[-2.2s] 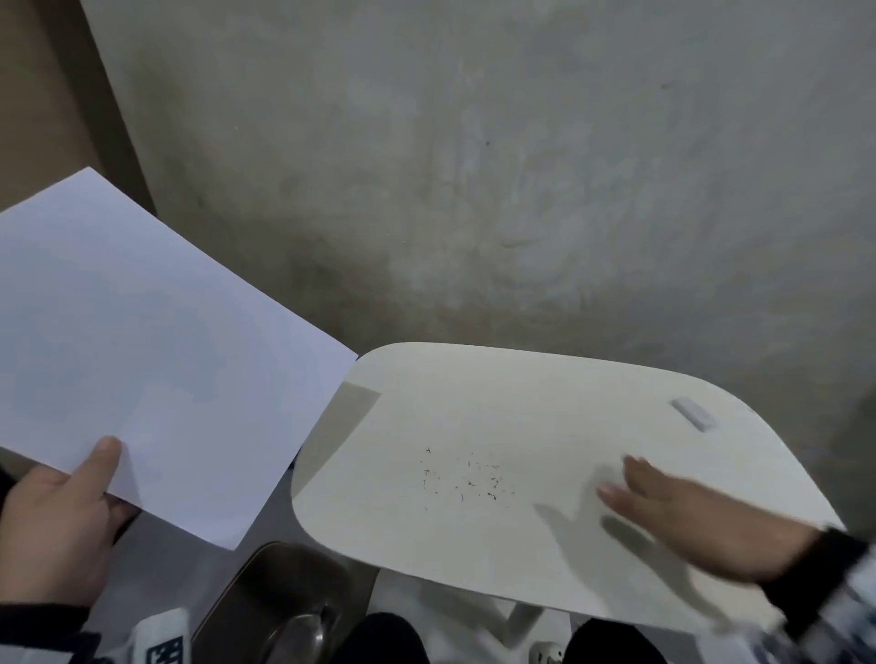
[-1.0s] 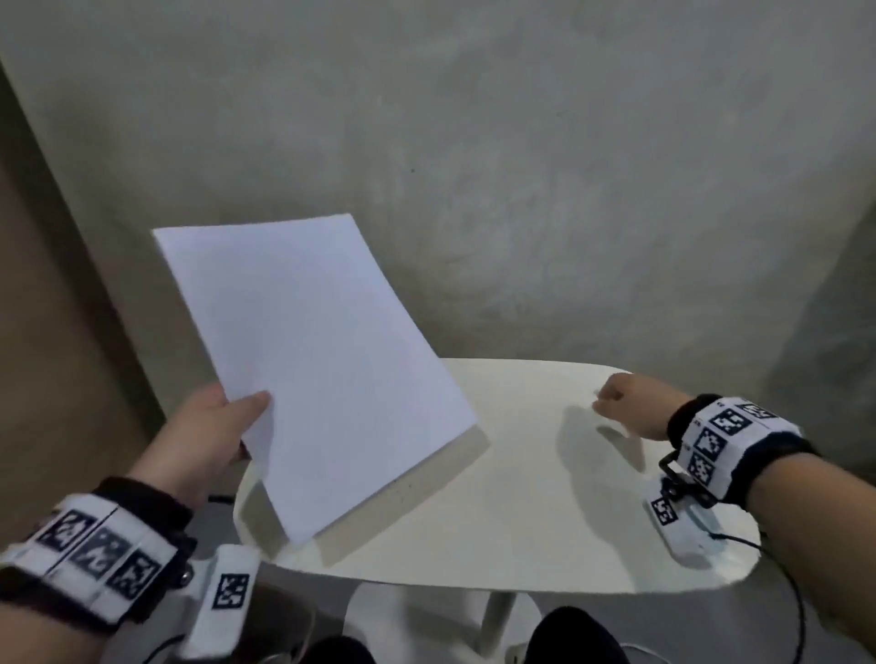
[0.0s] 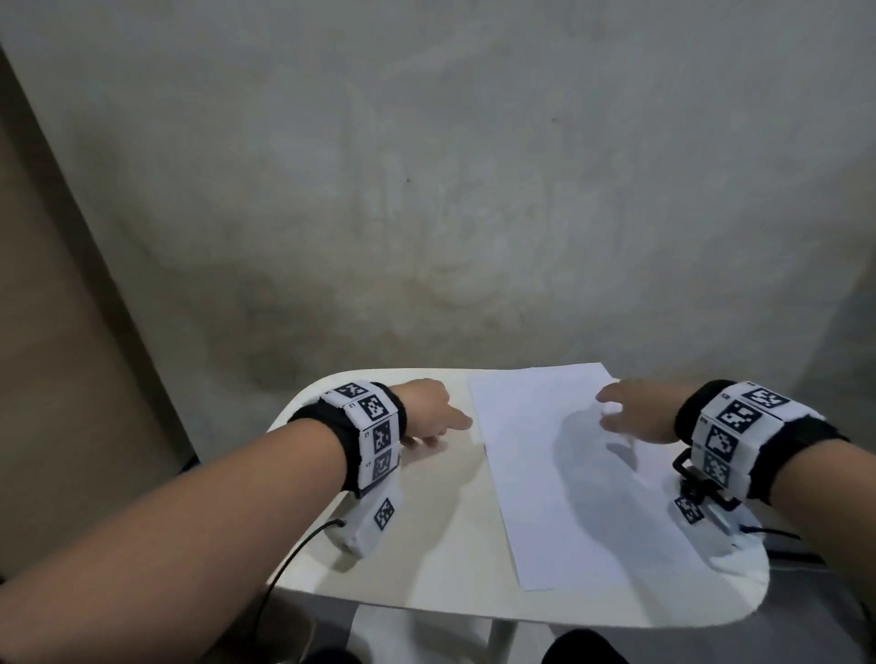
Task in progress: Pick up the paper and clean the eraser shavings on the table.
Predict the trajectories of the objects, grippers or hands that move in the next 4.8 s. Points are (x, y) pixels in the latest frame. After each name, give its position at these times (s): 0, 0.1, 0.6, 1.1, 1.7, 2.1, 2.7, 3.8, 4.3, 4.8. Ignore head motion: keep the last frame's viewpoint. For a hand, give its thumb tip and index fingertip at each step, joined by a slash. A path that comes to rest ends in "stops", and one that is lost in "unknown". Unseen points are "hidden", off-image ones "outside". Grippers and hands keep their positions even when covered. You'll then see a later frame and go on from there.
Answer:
dark eraser shavings: (373, 500) (373, 500) (383, 504) (376, 501) (375, 501) (369, 502) (358, 504) (382, 493) (392, 496) (401, 498)
left hand: (463, 421)/(446, 420) (405, 404)/(390, 405) (370, 494)/(370, 445) (341, 458)/(328, 415) (344, 535)/(354, 465) (323, 468)/(325, 427) (260, 589)/(282, 491) (364, 506)/(345, 447) unknown
right hand: (598, 416)/(596, 397) (539, 418)/(530, 394) (406, 481)/(416, 460) (520, 447)/(523, 412) (393, 515)/(400, 470) (337, 501)/(330, 486) (414, 589)/(437, 530) (354, 526)/(377, 473) unknown

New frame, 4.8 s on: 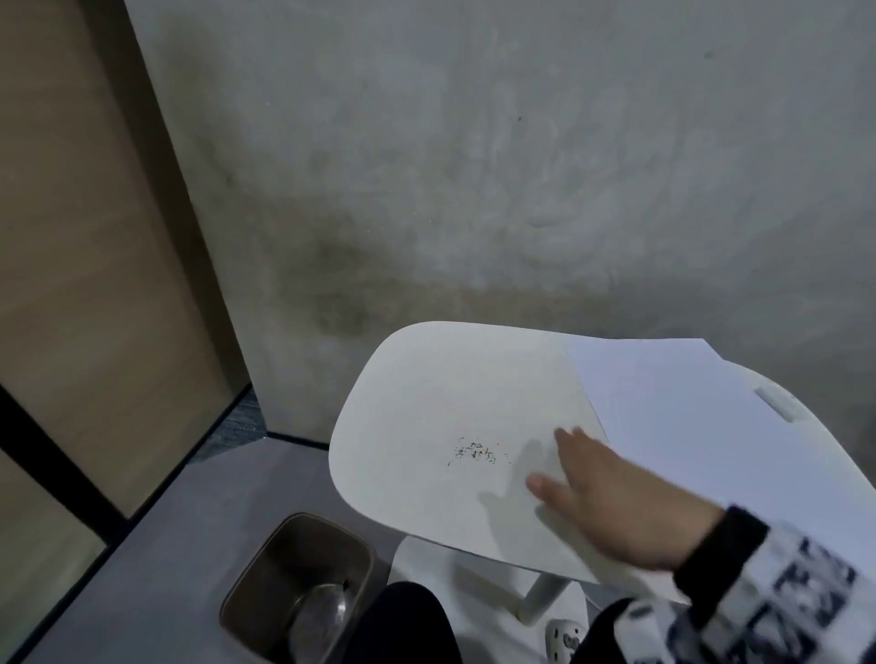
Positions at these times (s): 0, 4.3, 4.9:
dark eraser shavings: (474, 452) hidden (359, 444)

